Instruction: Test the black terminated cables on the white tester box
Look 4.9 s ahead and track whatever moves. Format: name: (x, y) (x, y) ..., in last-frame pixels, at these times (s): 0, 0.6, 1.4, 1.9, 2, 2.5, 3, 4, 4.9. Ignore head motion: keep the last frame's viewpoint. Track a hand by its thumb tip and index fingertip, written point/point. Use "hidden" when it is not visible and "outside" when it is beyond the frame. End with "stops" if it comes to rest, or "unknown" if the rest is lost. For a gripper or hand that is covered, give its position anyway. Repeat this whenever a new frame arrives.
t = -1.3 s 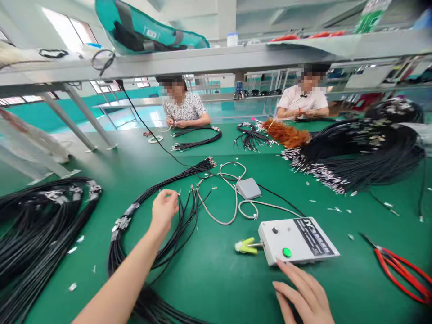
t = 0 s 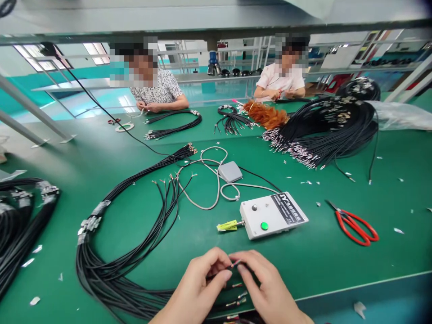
black terminated cable: (226, 268) (225, 262) (225, 260) (224, 262) (223, 261) (221, 256) (221, 255) (219, 258) (216, 257)
left hand: (231, 271)/(231, 275) (230, 260)/(231, 269) (232, 259)/(226, 268) (231, 260)/(223, 268) (230, 258)/(222, 268) (229, 256)/(227, 250) (224, 245)/(220, 253) (220, 247)/(218, 259) (216, 244)/(215, 255)
right hand: (241, 270)/(230, 265) (237, 243)/(234, 238) (228, 256)/(227, 261) (226, 251)/(226, 259) (225, 252)/(223, 257) (223, 255)/(224, 261) (223, 253)/(226, 262) (218, 255)/(220, 261) (232, 249)/(231, 254)

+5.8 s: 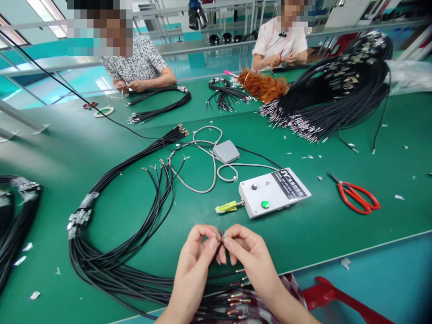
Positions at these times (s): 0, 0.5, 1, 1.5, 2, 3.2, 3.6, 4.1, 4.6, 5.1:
black terminated cable: (221, 242) (225, 238) (219, 235) (219, 234) (219, 233) (213, 213) (212, 212) (202, 216) hidden hidden
black terminated cable: hidden hidden hidden (209, 276) (209, 276) (209, 276) (209, 276) (209, 276) (209, 276) (214, 254)
left hand: (219, 237)/(217, 241) (228, 232)/(223, 237) (220, 231)/(221, 239) (219, 230)/(218, 238) (217, 230)/(218, 240) (214, 209)/(214, 216) (214, 210)/(214, 217) (205, 213)/(204, 220) (155, 195)/(151, 196) (224, 248)/(223, 258)
right hand: (222, 238)/(224, 246) (226, 237)/(229, 249) (233, 235)/(230, 230) (232, 231)/(232, 237) (229, 227)/(229, 235) (235, 206)/(231, 208) (278, 209)/(272, 208) (276, 219)/(268, 222) (262, 244)/(252, 243) (239, 234)/(234, 233)

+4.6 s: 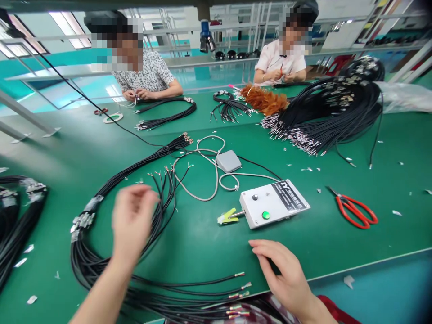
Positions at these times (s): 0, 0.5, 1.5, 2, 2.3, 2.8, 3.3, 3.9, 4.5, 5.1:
black terminated cable: (221, 280) (218, 258) (218, 250) (217, 248) (222, 251) (221, 248) (210, 233) (213, 221) (214, 219) (155, 203)
left hand: (161, 200)/(157, 200) (225, 256)/(224, 267) (222, 251)/(225, 270) (219, 248)/(223, 237) (222, 247)/(220, 249) (224, 242)/(219, 252) (216, 228)/(213, 237) (217, 216)/(214, 224) (216, 218)/(215, 224) (147, 191)/(147, 194)
right hand: (262, 254)/(252, 253) (240, 242)/(235, 242) (227, 242)/(225, 247) (221, 242)/(224, 252) (222, 245)/(227, 257) (227, 249)/(227, 244) (232, 219)/(231, 216) (230, 214)/(232, 217) (278, 231)/(272, 235) (269, 253)/(259, 251)

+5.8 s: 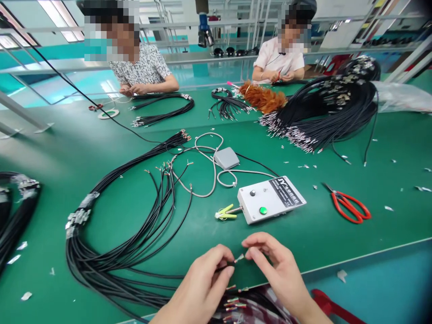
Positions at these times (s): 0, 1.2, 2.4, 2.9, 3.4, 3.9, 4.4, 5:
black terminated cable: (228, 265) (225, 257) (230, 255) (234, 284) (222, 260) (219, 250) (219, 248) (210, 241)
left hand: (230, 267)/(232, 273) (230, 256)/(229, 268) (223, 257)/(231, 267) (228, 279)/(240, 290) (225, 257)/(227, 273) (225, 249)/(222, 261) (226, 249)/(221, 263) (215, 243)/(218, 252)
right hand: (251, 246)/(246, 244) (242, 266)/(234, 265) (241, 256)/(237, 261) (243, 288)/(242, 289) (229, 254)/(229, 264) (230, 251)/(226, 257) (224, 247)/(223, 251) (241, 244)/(237, 255)

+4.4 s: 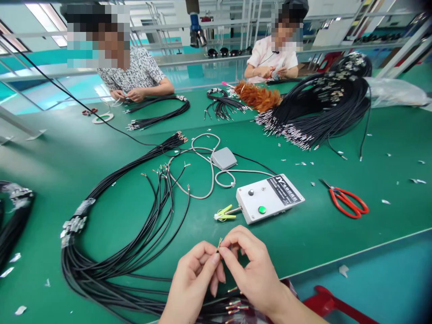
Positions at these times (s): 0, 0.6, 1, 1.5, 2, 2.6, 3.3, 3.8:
black terminated cable: (218, 250) (209, 244) (219, 256) (222, 254) (227, 254) (226, 247) (221, 246) (205, 224)
left hand: (225, 251)/(221, 265) (214, 245)/(218, 254) (222, 254)/(221, 265) (224, 256)/(222, 267) (237, 259)/(241, 251) (222, 247)/(227, 257) (217, 244)/(220, 256) (210, 219)/(207, 226)
right hand: (223, 249)/(222, 253) (240, 244)/(236, 256) (225, 253)/(223, 249) (224, 251)/(226, 258) (227, 254)/(230, 260) (232, 246)/(231, 256) (225, 246)/(231, 256) (229, 213)/(230, 215)

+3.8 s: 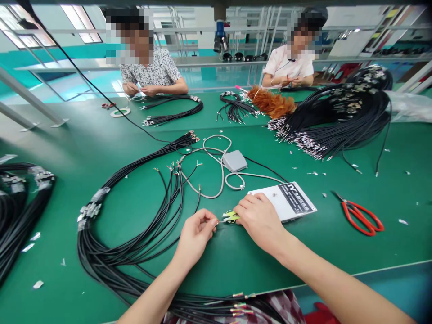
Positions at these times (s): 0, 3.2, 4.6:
right hand: (237, 215)/(239, 217) (265, 252)/(260, 249) (245, 250)/(241, 260)

